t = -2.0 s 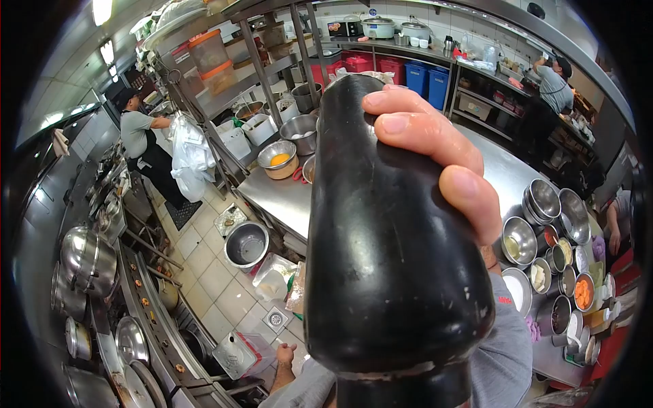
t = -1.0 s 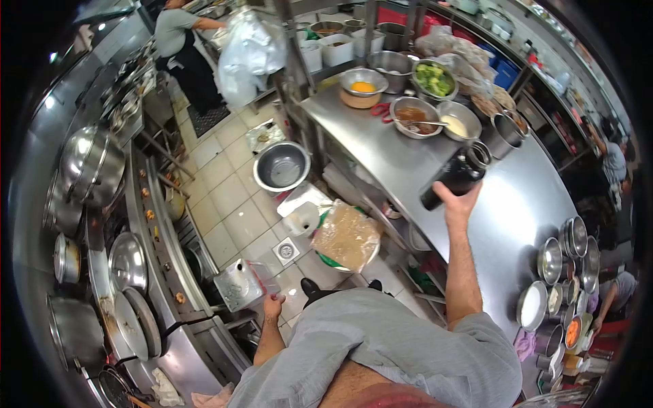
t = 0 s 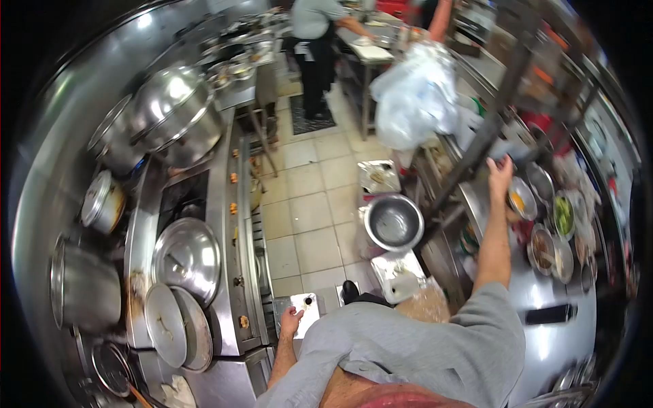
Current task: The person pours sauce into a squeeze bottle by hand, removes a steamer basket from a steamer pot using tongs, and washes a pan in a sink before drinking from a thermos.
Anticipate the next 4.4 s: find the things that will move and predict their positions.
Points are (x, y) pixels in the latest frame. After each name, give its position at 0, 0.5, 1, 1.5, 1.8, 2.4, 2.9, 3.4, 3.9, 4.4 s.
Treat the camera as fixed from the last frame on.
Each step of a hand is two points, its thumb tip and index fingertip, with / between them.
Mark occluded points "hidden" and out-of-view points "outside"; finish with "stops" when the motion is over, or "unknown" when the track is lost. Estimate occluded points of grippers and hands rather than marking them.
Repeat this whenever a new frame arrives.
long metal tongs: hidden (465, 141) (465, 154) (323, 80) (272, 61) (276, 43) (252, 24) (188, 43) (162, 63) (195, 29)
domed steel steamer lid: (168, 102) (168, 102) (168, 102) (168, 102) (168, 102) (172, 99) (148, 94) (125, 105) (127, 105) (129, 101)
left hand: (302, 311)/(293, 307) (302, 246)/(294, 242) (303, 186)/(300, 179) (284, 110)/(283, 91) (258, 93)/(258, 86) (157, 68)/(151, 74) (124, 74)/(120, 77) (105, 91)/(102, 93) stops
right hand: (489, 158)/(504, 154) (471, 143)/(478, 145) (481, 146)/(494, 150) (335, 58)/(342, 55) (260, 59)/(260, 52) (285, 31)/(276, 36) (265, 11)/(254, 13) (189, 27)/(182, 37) (155, 68)/(156, 70) (187, 25)/(190, 26)

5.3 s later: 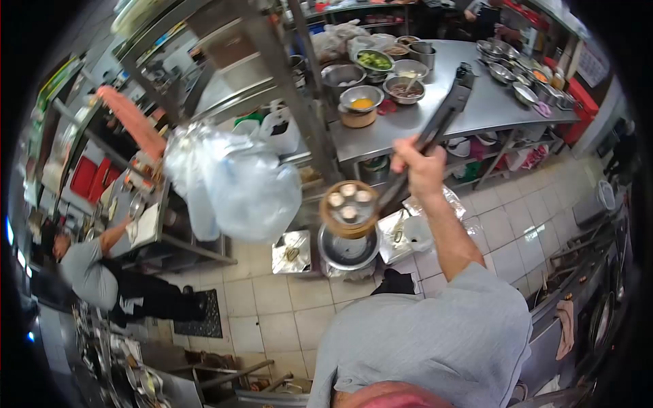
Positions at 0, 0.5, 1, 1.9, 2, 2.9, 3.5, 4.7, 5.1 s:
long metal tongs: hidden hidden hidden (123, 351) (106, 384) hidden hidden (128, 246) (198, 164)
bamboo basket of pale dumplings: hidden hidden hidden hidden hidden hidden hidden (200, 313) (240, 276)

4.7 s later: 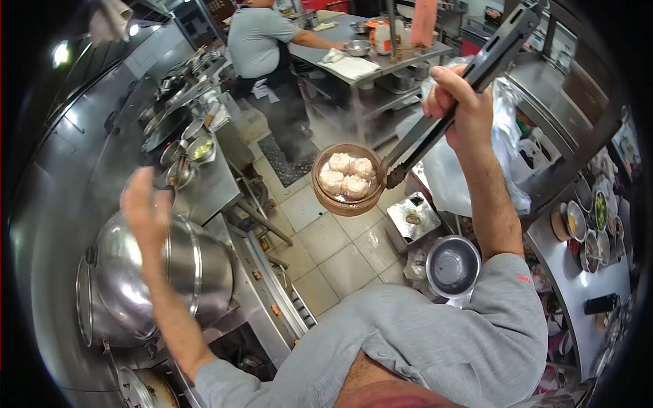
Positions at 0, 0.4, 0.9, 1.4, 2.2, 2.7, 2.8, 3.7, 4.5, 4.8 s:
long metal tongs: (459, 94) (568, 166) (618, 257) hidden hidden hidden hidden (579, 257) (583, 237) (571, 249)
bamboo basket of pale dumplings: (348, 178) (421, 206) (482, 235) (545, 365) (591, 341) (606, 318) stops
left hand: (163, 192)/(149, 172) (418, 240)/(446, 239) (468, 265)/(502, 264) (482, 304)/(499, 280) (519, 352)/(525, 331) (450, 352)/(438, 344) (431, 359)/(416, 358) (387, 326)/(377, 321) (372, 330)/(365, 329) (379, 317)/(372, 313)
right hand: (438, 72)/(447, 84) (563, 138)/(564, 153) (608, 245)/(605, 256) unknown

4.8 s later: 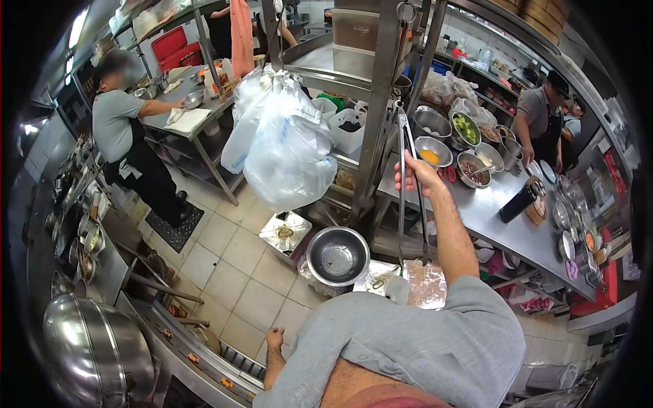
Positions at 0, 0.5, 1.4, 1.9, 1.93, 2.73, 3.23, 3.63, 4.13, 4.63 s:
long metal tongs: (411, 173) (389, 159) hidden hidden hidden hidden hidden hidden hidden hidden
left hand: (284, 329)/(278, 329) (293, 338)/(286, 340) (216, 301)/(215, 305) (206, 287)/(207, 291) (204, 284)/(204, 289) (185, 260)/(186, 263) (187, 263)/(188, 265) (191, 265)/(192, 267) (203, 271)/(203, 274) (212, 279)/(213, 283)
right hand: (408, 150)/(398, 168) (391, 161)/(387, 167) (254, 231)/(257, 230) (258, 223)/(260, 225) (254, 218)/(256, 219) (260, 220)/(263, 219) (225, 203)/(228, 203) (258, 210)/(261, 212) (254, 212)/(258, 213) (276, 241)/(281, 241)

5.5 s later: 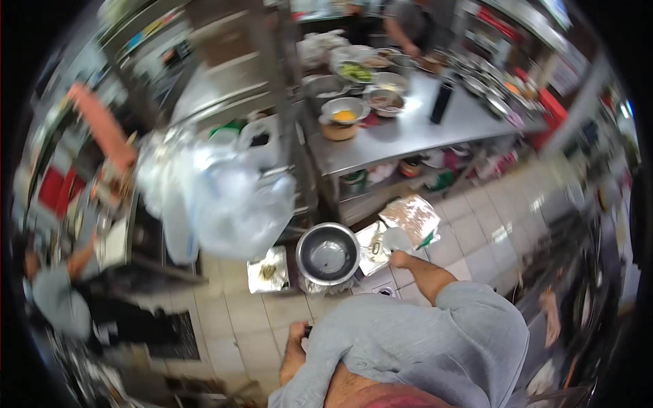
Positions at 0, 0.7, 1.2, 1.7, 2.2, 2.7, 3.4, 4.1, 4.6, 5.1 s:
left hand: (309, 325)/(306, 325) (325, 284)/(316, 292) (421, 252)/(414, 250) (463, 216)/(455, 216) (501, 189)/(495, 188) (504, 179)/(499, 181) (508, 258)/(503, 266) (480, 257)/(477, 264) (474, 290)/(473, 296) (402, 333)/(401, 336)
right hand: (390, 264)/(392, 264) (413, 313)/(413, 315) (480, 287)/(478, 289) (478, 298)/(476, 303) (520, 243)/(519, 245) (536, 223)/(536, 226) (509, 160)/(505, 155) (492, 138)/(492, 124) unknown

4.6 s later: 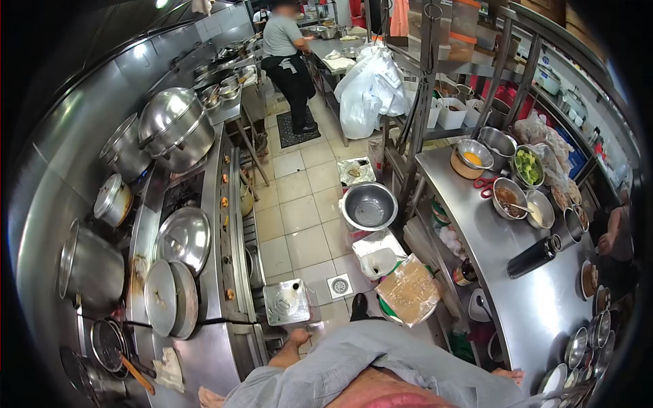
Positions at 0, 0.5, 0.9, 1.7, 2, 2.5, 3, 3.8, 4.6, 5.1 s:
left hand: (313, 335)/(308, 337) (286, 234)/(285, 238) (248, 194)/(250, 198) (229, 176)/(233, 183) (224, 174)/(229, 182) (221, 179)/(226, 182) (222, 178)/(228, 181) (222, 179)/(225, 181) (222, 180)/(225, 182) (226, 172)/(224, 179)

